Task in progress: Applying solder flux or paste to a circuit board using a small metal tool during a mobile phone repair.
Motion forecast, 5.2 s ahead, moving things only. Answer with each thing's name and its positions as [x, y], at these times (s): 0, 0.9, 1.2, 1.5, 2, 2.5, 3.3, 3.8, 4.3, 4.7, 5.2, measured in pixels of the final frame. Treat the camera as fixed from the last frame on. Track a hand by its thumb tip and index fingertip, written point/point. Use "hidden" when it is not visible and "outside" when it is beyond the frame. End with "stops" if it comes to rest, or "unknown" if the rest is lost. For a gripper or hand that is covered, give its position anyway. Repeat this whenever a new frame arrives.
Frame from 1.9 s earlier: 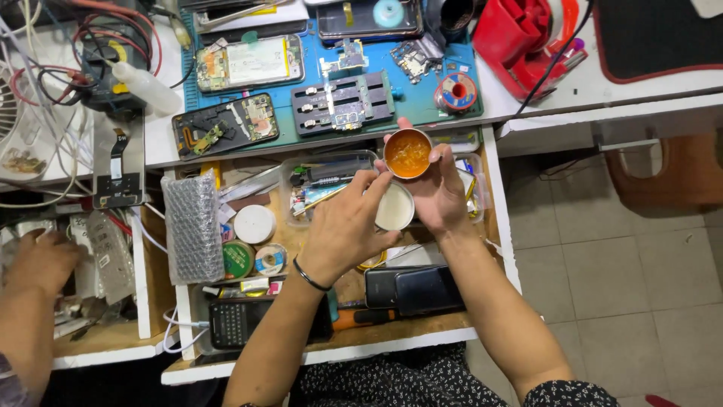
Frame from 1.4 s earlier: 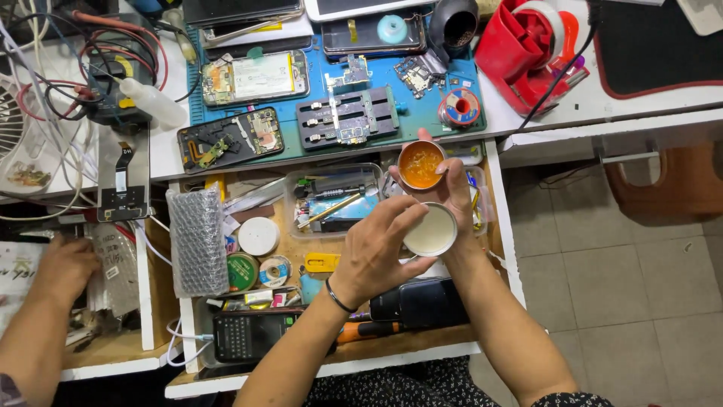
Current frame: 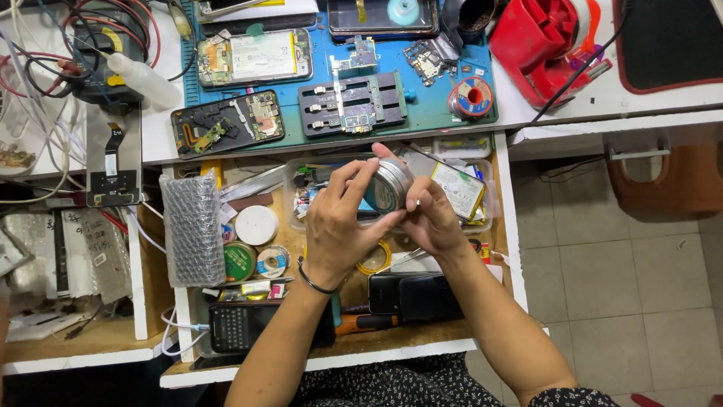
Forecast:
small round metal flux tin: [398, 182] [395, 185] [394, 185] [393, 186] [380, 182] [273, 212] [249, 221] stops
round metal lid with blue label: [384, 188] [382, 191] [381, 191] [382, 192] [369, 188] [268, 213] [245, 219] stops
tiny metal phone component: [417, 202] [408, 211] [409, 205] [418, 190] [419, 185] [434, 169] [412, 183] [387, 199] [378, 198] stops
left hand: [402, 212]/[377, 161] [395, 213]/[379, 163] [395, 215]/[379, 163] [401, 214]/[383, 156] [391, 207]/[367, 150] [284, 227]/[266, 186] [405, 202]/[400, 178] [382, 204]/[386, 200] [378, 199]/[379, 196] [375, 199]/[375, 197] [372, 200]/[377, 204]
right hand: [423, 194]/[410, 210] [414, 185]/[399, 201] [419, 175]/[401, 191] [423, 170]/[405, 186] [430, 176]/[416, 186] [446, 160]/[431, 167] [416, 174]/[402, 188] [391, 191]/[379, 202] [385, 196]/[372, 193] [382, 203]/[368, 194] [383, 208]/[368, 193]

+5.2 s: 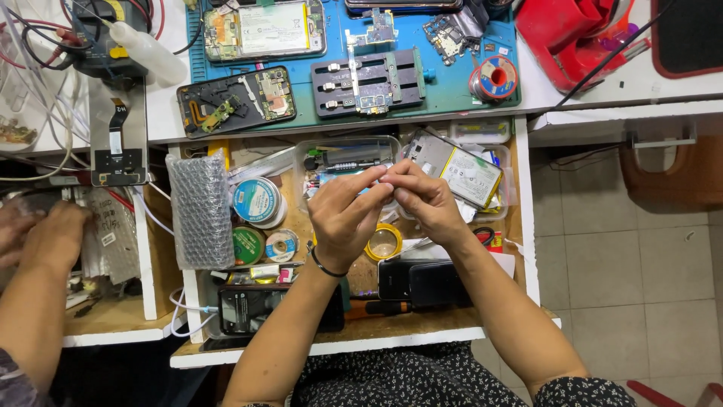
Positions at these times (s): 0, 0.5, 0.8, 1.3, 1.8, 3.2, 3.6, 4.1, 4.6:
tiny metal phone component: [392, 187] [396, 186] [397, 183] [399, 178] [398, 185] [380, 177] stops
left hand: [389, 184]/[394, 188] [398, 187]/[397, 186] [398, 184]/[397, 182] [396, 185]/[401, 182] [394, 185]/[397, 185] [386, 182]/[383, 177] [387, 181]/[384, 179] [387, 183]/[386, 178] [384, 181]/[379, 171]
right hand: [397, 192]/[383, 176] [402, 187]/[386, 176] [403, 180]/[392, 176] [399, 180]/[393, 185] [409, 171]/[398, 193] [407, 202]/[384, 174] [409, 197]/[384, 174] [408, 196]/[382, 173] [405, 204]/[378, 172]

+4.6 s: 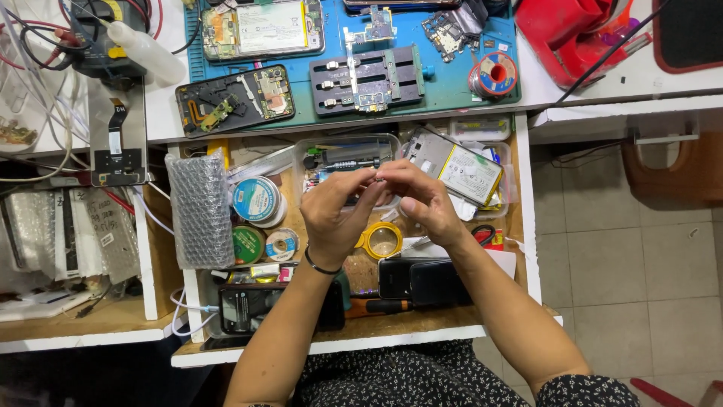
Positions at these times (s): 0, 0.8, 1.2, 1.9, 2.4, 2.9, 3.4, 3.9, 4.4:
tiny metal phone component: [376, 179] [384, 175] [383, 171] [377, 165] [375, 168] [379, 171] [390, 179] [390, 178] [341, 168]
left hand: [383, 180]/[378, 169] [382, 175]/[381, 166] [381, 175]/[385, 168] [369, 173]/[372, 165] [366, 171]/[368, 164] [376, 175]/[380, 170] [391, 183]/[393, 175] [389, 181]/[393, 177] [341, 173]/[342, 166]
right hand: [404, 203]/[378, 171] [407, 197]/[378, 170] [400, 176]/[377, 169] [442, 142]/[417, 157] [436, 146]/[417, 147] [406, 165]/[392, 174] [393, 178]/[388, 178] [393, 178]/[388, 176] [421, 160]/[396, 169]

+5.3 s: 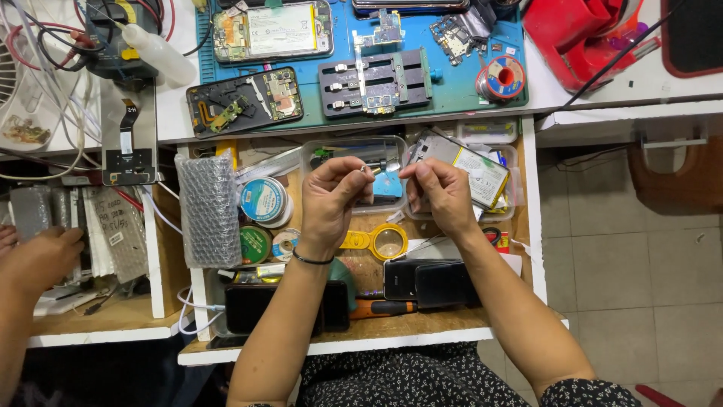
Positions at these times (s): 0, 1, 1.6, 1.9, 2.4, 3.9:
tiny metal phone component: [366, 170] [376, 165] [391, 179] stops
left hand: [363, 174]/[362, 164] [377, 170]/[377, 164] [391, 182]/[395, 180] [393, 182]/[395, 179] [391, 184]/[396, 181] [394, 187]/[390, 180]
right hand: [419, 166]/[401, 175] [395, 217]/[378, 166] [393, 183]/[390, 175] [394, 179]/[390, 179] [396, 181]/[394, 176] [397, 183]/[395, 182]

